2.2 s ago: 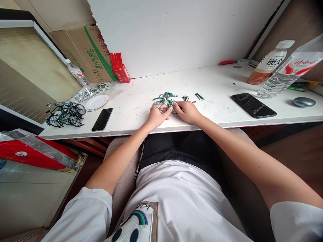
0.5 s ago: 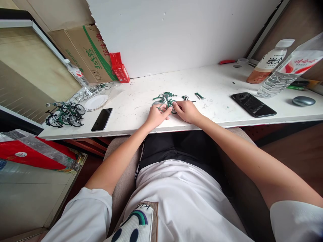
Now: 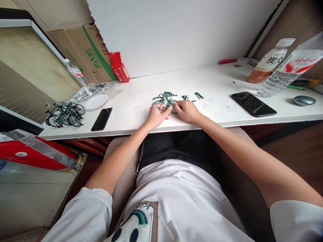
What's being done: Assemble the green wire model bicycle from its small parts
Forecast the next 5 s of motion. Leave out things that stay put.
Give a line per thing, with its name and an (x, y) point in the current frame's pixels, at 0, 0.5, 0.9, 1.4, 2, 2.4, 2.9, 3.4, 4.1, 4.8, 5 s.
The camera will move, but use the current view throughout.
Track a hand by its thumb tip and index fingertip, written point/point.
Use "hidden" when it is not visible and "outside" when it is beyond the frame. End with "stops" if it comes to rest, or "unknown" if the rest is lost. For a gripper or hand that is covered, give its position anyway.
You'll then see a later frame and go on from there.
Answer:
right hand: (172, 102)/(179, 112) (172, 102)/(180, 111) (172, 102)/(179, 112) (172, 102)/(179, 112) (172, 103)/(177, 111) (172, 100)/(179, 111) (173, 101)/(177, 107) stops

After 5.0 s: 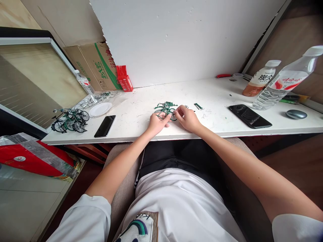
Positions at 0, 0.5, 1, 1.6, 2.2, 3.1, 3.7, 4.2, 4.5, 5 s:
right hand: (173, 111)/(177, 115) (174, 109)/(177, 114) (177, 106)/(179, 108) (185, 104)/(184, 106) (181, 106)/(180, 107) (178, 108)/(179, 108) (178, 108)/(179, 106) (177, 108)/(180, 107) (174, 114)/(176, 110) (173, 115)/(174, 111)

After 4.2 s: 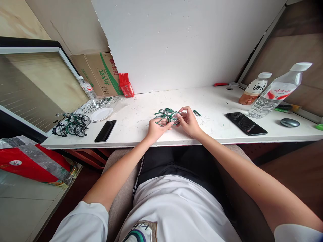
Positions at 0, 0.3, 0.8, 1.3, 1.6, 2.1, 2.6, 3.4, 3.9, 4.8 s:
left hand: (177, 122)/(172, 123) (174, 120)/(170, 121) (173, 121)/(170, 122) (173, 120)/(170, 121) (174, 121)/(169, 122) (174, 122)/(170, 122) (172, 119)/(169, 120) (174, 122)/(169, 124) (175, 123)/(169, 125) (174, 131)/(178, 118)
right hand: (176, 115)/(179, 113) (173, 120)/(175, 117) (172, 121)/(174, 117) (172, 120)/(172, 118) (172, 119)/(172, 118) (173, 120)/(173, 119) (172, 120)/(174, 117) (174, 117)/(177, 125) (173, 118)/(177, 126) (177, 113)/(176, 118)

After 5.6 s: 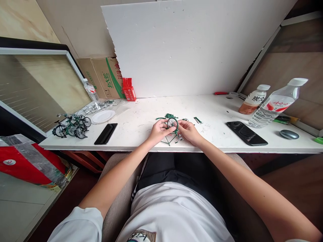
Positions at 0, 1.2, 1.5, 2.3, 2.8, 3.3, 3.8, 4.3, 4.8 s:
left hand: (176, 128)/(170, 122) (172, 129)/(172, 130) (173, 129)/(172, 130) (175, 130)/(170, 126) (175, 131)/(170, 127) (176, 132)/(171, 128) stops
right hand: (175, 123)/(173, 128) (173, 125)/(174, 128) (174, 125)/(174, 128) (174, 128)/(173, 128) (174, 127)/(175, 129) (174, 125)/(176, 131) (175, 124)/(177, 133) (173, 128)/(175, 131) (173, 129)/(175, 130)

